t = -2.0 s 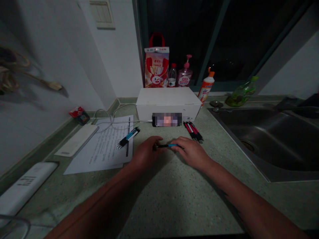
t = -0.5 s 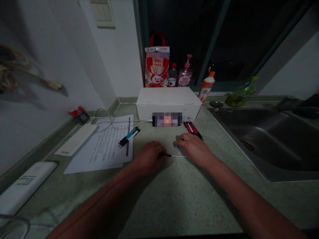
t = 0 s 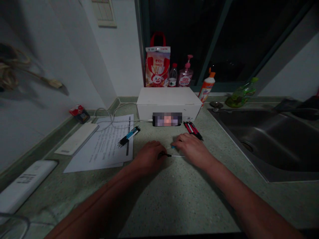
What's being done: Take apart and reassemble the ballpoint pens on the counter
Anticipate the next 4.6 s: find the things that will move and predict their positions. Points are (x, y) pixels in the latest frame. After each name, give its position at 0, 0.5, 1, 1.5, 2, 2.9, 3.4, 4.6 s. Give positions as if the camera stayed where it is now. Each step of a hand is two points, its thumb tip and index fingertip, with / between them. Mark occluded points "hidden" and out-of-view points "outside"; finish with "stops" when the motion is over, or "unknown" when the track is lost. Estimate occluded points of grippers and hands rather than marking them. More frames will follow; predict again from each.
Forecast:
blue ballpoint pen barrel: (175, 146) (169, 143) stops
black pen grip section: (166, 155) (166, 156) (166, 149) (162, 149) (165, 155) (164, 157) (164, 156) (171, 145)
thin pen ink refill: (178, 156) (176, 157) (176, 151) (176, 145) (169, 149) (169, 151) stops
left hand: (163, 156)/(166, 157) (164, 157)/(166, 158) (163, 151)/(165, 151) (160, 150)/(162, 151) (164, 151)/(164, 149) (159, 147)/(160, 148) (162, 157)/(162, 157) (162, 146)/(164, 149)
right hand: (178, 147)/(171, 147) (169, 144)/(166, 144) (173, 146)/(170, 147) (180, 144)/(178, 145) (173, 150)/(172, 151) (173, 152)/(174, 153) (168, 155)/(169, 153) (169, 148)/(170, 144)

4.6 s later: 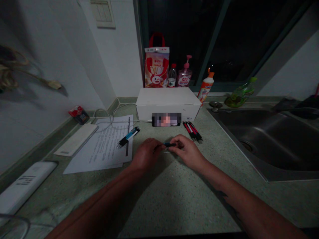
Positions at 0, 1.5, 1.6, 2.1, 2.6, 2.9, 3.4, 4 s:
black pen grip section: (170, 145) (171, 157) (171, 157) (171, 149) (171, 147) stops
left hand: (161, 147)/(163, 149) (152, 148)/(155, 150) (153, 149)/(156, 152) (161, 148)/(163, 148) (164, 149)/(165, 149) (163, 148)/(164, 148) stops
right hand: (169, 148)/(169, 144) (169, 160)/(167, 157) (169, 161)/(167, 156) (170, 152)/(169, 151) (169, 149)/(169, 148) (169, 148)/(167, 145) stops

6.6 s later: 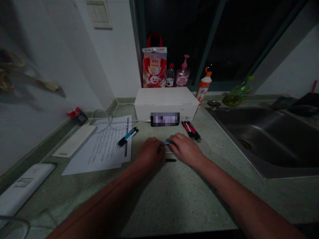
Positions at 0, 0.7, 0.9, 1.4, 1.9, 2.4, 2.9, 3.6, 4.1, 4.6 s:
left hand: (162, 149)/(163, 148) (159, 147)/(160, 149) (160, 147)/(161, 149) (160, 150)/(160, 149) (158, 152)/(159, 152) (156, 148)/(157, 148) (157, 150)/(158, 151) (157, 149)/(159, 151) (157, 147)/(158, 149) (158, 145)/(162, 142)

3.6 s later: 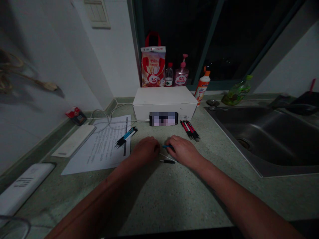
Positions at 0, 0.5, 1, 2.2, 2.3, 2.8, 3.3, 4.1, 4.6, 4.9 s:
blue ballpoint pen barrel: (167, 147) (167, 145) (168, 145) (176, 136) (178, 135) (172, 141) (173, 139) (176, 135) (172, 137) (171, 138)
black pen grip section: (168, 161) (168, 161) (168, 161) (168, 161) (168, 161) (168, 161) (168, 161) (168, 162) (150, 137) (151, 138)
thin pen ink refill: (167, 157) (167, 157) (167, 157) (167, 149) (165, 142) (162, 141) (160, 138) (169, 133) (163, 136) (163, 138)
left hand: (156, 148)/(157, 151) (156, 146)/(157, 148) (157, 144)/(161, 141) (155, 147)/(158, 149) (154, 143)/(157, 144) (156, 141)/(159, 143) (151, 136)/(155, 138) (169, 165)/(168, 163) (152, 138)/(154, 138) (153, 139)/(156, 139)
right hand: (168, 148)/(167, 147) (168, 147)/(167, 146) (167, 147)/(166, 147) (175, 138)/(174, 136) (177, 137)/(174, 136) (171, 143)/(168, 142) (173, 140)/(171, 139) (178, 138)/(170, 134) (178, 139)/(168, 138) (176, 140)/(166, 139)

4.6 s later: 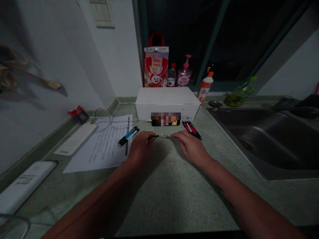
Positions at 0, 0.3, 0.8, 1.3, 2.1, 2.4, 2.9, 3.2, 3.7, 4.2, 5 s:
blue ballpoint pen barrel: (174, 137) (173, 139) (170, 145) (170, 146) (172, 144) (173, 140) (172, 142) stops
black pen grip section: (153, 137) (154, 138) (158, 143) (159, 144) (159, 142) (157, 142) (157, 142) (158, 141) (159, 142) (160, 141) (157, 142)
left hand: (154, 138)/(156, 138) (155, 139)/(158, 139) (159, 143)/(162, 144) (160, 146)/(163, 145) (160, 144)/(162, 142) (159, 143)/(161, 142) (158, 144)/(160, 143) (160, 145)/(161, 139) (158, 143)/(161, 141) stops
right hand: (180, 140)/(170, 138) (178, 141)/(168, 140) (170, 146)/(166, 144) (171, 146)/(167, 149) (172, 147)/(170, 144) (173, 142)/(173, 139) (171, 145)/(171, 147) (170, 144)/(170, 148) stops

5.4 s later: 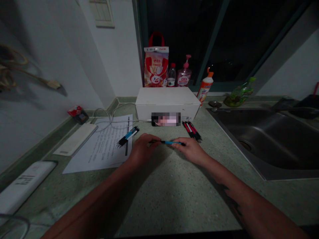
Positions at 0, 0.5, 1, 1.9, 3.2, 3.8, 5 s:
blue ballpoint pen barrel: (172, 143) (175, 142) (175, 139) (197, 129) stops
black pen grip section: (158, 141) (171, 153) (170, 150) (200, 137) stops
white and black ballpoint pen: (130, 138) (130, 138) (130, 138) (130, 138) (170, 143) stops
left hand: (158, 142)/(159, 141) (171, 159)/(169, 159) (170, 157)/(168, 157) (154, 141)/(156, 139) (159, 146)/(164, 146) (160, 143)/(161, 146) (163, 147)/(163, 149)
right hand: (172, 144)/(171, 147) (177, 133)/(179, 129) (172, 139)/(173, 129) (200, 130)/(198, 128) (172, 145)/(169, 145) (171, 147)/(167, 148) (172, 146)/(168, 145)

